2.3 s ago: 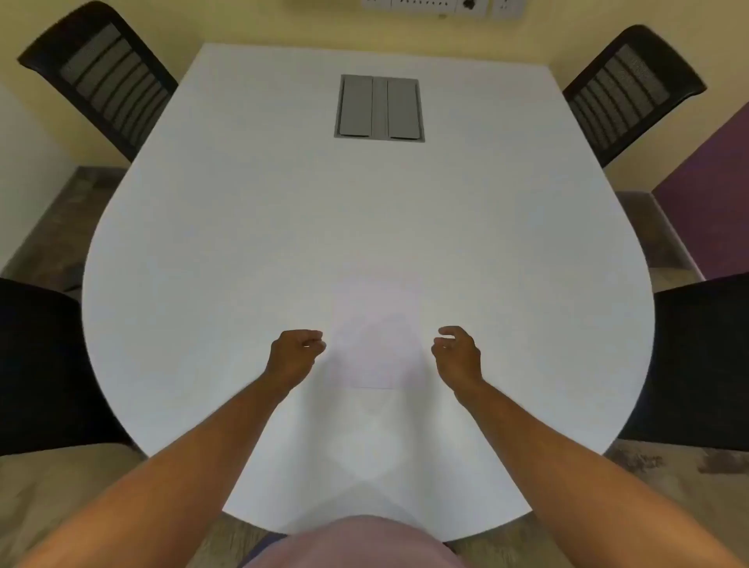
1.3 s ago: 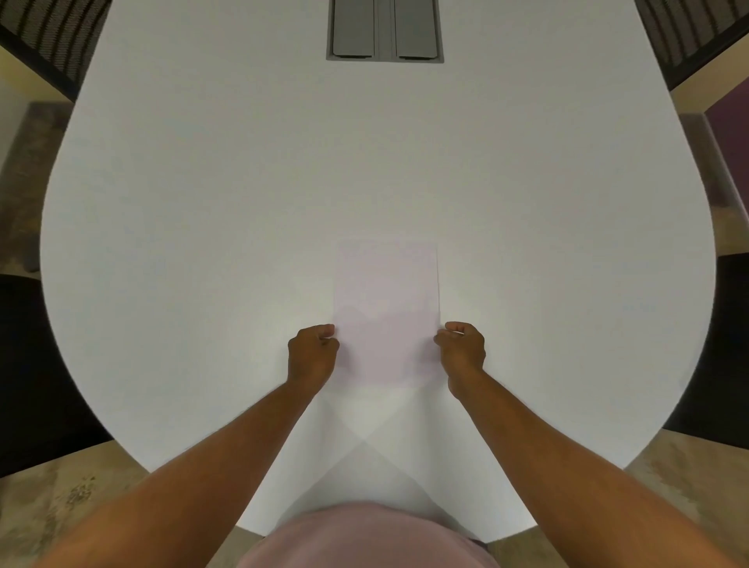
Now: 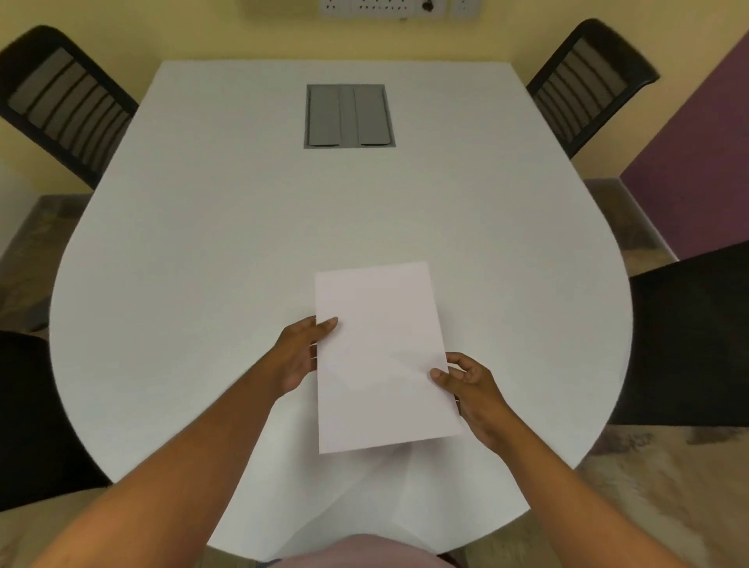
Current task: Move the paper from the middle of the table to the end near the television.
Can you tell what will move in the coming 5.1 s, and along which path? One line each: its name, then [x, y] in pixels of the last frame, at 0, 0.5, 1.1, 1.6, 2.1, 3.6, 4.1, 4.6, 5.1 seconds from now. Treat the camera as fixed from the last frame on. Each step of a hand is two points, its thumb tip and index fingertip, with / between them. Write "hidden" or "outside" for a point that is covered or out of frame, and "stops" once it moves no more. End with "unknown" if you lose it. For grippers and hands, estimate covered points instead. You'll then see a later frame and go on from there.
white sheet of paper: [382, 355] [420, 367] [676, 398] outside outside [725, 54] [666, 23] [602, 19] [543, 50]
left hand: [338, 322]/[342, 321] [383, 321]/[384, 310] [617, 333]/[601, 313] outside outside [680, 53]/[680, 67] [639, 21]/[628, 39] [581, 33]/[569, 36] [525, 67]/[514, 70]
right hand: [432, 372]/[433, 360] [466, 448]/[474, 432] [726, 495]/[726, 489] outside outside [741, 74]/[737, 74] [677, 31]/[672, 33] [613, 26]/[608, 29] [557, 52]/[549, 57]

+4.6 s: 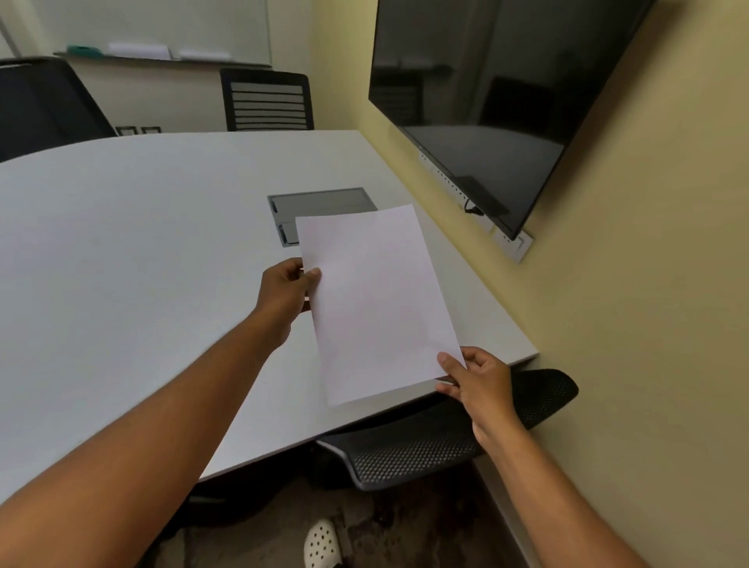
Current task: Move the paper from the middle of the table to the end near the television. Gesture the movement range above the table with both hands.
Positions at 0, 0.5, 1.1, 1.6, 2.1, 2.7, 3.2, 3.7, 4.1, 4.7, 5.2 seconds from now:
white sheet of paper: [377, 301] [379, 294] [371, 325] stops
left hand: [313, 270]/[316, 264] [332, 273]/[327, 267] [336, 314]/[329, 309] [338, 318]/[329, 312] [356, 337]/[338, 322] [357, 340]/[339, 320] [359, 321]/[339, 298] [352, 247]/[325, 206] [267, 232]/[214, 179] outside unknown
right hand: [440, 355]/[443, 355] [434, 332]/[439, 333] [421, 353]/[426, 353] [420, 358]/[427, 357] [422, 351]/[424, 342] [417, 349]/[408, 331] [413, 319]/[410, 305] [385, 243]/[388, 208] [314, 227]/[314, 176] outside outside

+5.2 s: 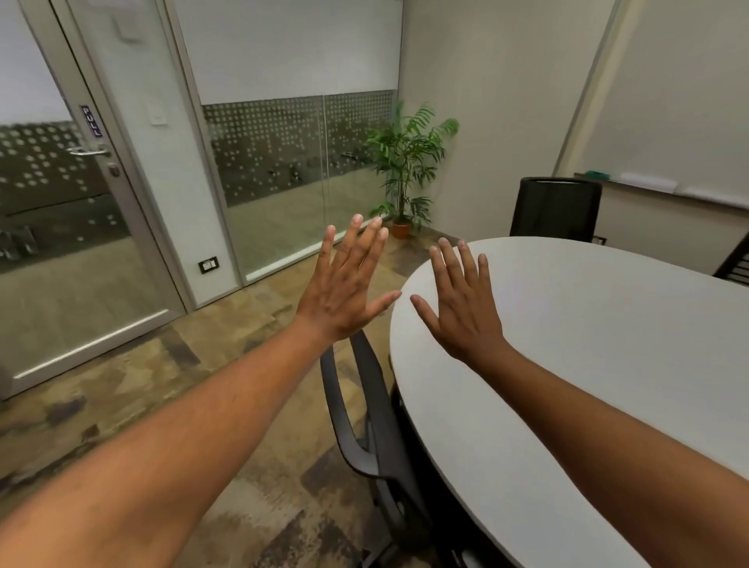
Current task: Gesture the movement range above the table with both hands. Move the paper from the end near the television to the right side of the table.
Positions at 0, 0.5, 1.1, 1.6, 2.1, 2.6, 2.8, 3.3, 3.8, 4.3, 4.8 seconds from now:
left hand: [397, 292]/[378, 231] [351, 220]/[336, 176] [325, 195]/[323, 162] [349, 175]/[350, 148] [395, 184]/[403, 164] [440, 198]/[458, 183] [459, 210]/[481, 197] [499, 238]/[525, 230] [523, 269]/[533, 272] [521, 276]/[529, 282] [522, 276]/[528, 284]
right hand: [416, 295]/[438, 252] [373, 217]/[396, 186] [344, 198]/[369, 178] [378, 185]/[400, 171] [413, 193]/[436, 185] [448, 211]/[472, 213] [467, 222]/[490, 224] [501, 247]/[523, 254] [502, 292]/[511, 303] [507, 300]/[510, 309] [511, 302]/[511, 312]

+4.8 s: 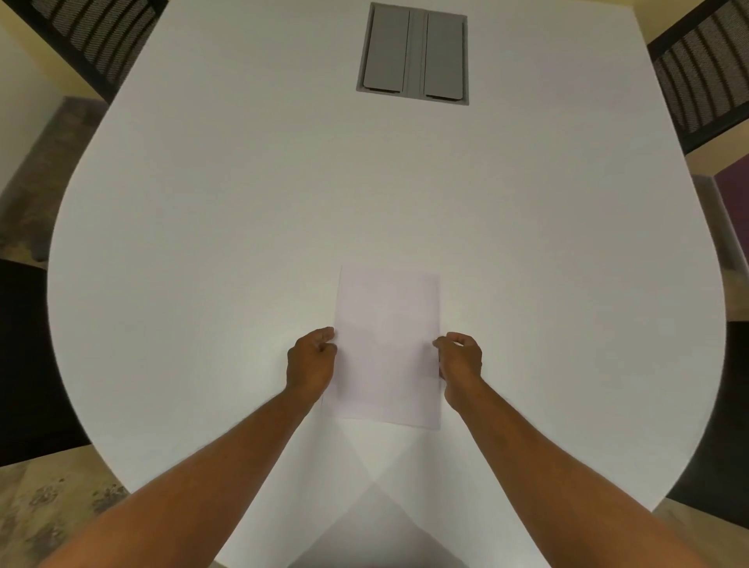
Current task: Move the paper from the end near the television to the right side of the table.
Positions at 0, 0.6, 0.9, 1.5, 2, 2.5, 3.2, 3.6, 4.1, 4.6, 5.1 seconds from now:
white sheet of paper: [387, 344] [394, 341] [410, 354] [497, 408] [662, 472] [673, 381] [653, 338] [691, 344] [685, 327] [615, 318] [598, 321]
left hand: [326, 348]/[330, 332] [325, 341]/[323, 325] [364, 315]/[359, 312] [468, 355]/[465, 345] [603, 451]/[600, 470] [608, 364]/[604, 379] [615, 358]/[610, 356] [673, 376]/[654, 372] [669, 354]/[649, 346] [607, 343]/[597, 332] [588, 332]/[570, 334]
right hand: [434, 342]/[444, 337] [435, 344]/[441, 337] [460, 352]/[461, 342] [564, 504]/[568, 479] outside outside outside outside outside [711, 326]/[705, 316] [691, 326]/[689, 315]

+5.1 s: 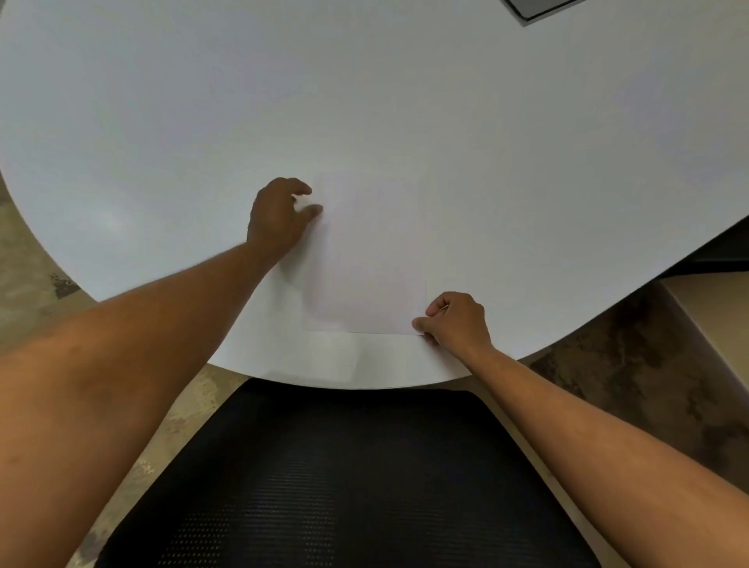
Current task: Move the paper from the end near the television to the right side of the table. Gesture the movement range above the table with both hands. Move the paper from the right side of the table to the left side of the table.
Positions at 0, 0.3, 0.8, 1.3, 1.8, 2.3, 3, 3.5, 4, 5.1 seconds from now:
left hand: [320, 210]/[309, 199] [327, 280]/[321, 236] [328, 266]/[323, 221] [330, 268]/[323, 224] [295, 233]/[287, 188] [30, 130]/outside outside outside outside outside
right hand: [419, 329]/[432, 322] [418, 322]/[434, 317] [412, 322]/[416, 295] [412, 321]/[417, 293] [396, 288]/[410, 251] [139, 123]/[154, 17] outside outside outside [158, 37]/[200, 32]

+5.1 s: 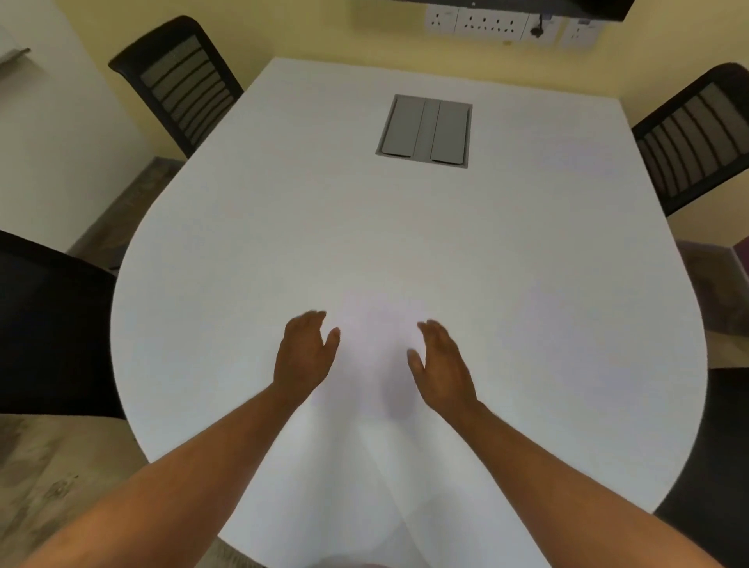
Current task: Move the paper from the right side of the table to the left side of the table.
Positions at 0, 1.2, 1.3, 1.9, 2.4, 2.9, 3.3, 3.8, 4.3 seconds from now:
white sheet of paper: [374, 354] [374, 354] [374, 354] [374, 354] [375, 347] [377, 348] [386, 332] [345, 322] [191, 316]
left hand: [334, 327]/[318, 315] [344, 382]/[329, 345] [342, 384]/[330, 344] [342, 391]/[342, 346] [342, 392]/[342, 347] [345, 364]/[337, 334] [348, 343]/[347, 333] [297, 360]/[290, 347] [123, 366]/[123, 350]
right hand: [413, 350]/[424, 323] [391, 376]/[408, 348] [396, 351]/[415, 325] [393, 331]/[422, 298] [393, 317]/[430, 290] [404, 336]/[411, 327] [422, 324]/[427, 318] [389, 310]/[397, 305] [242, 300]/[253, 293]

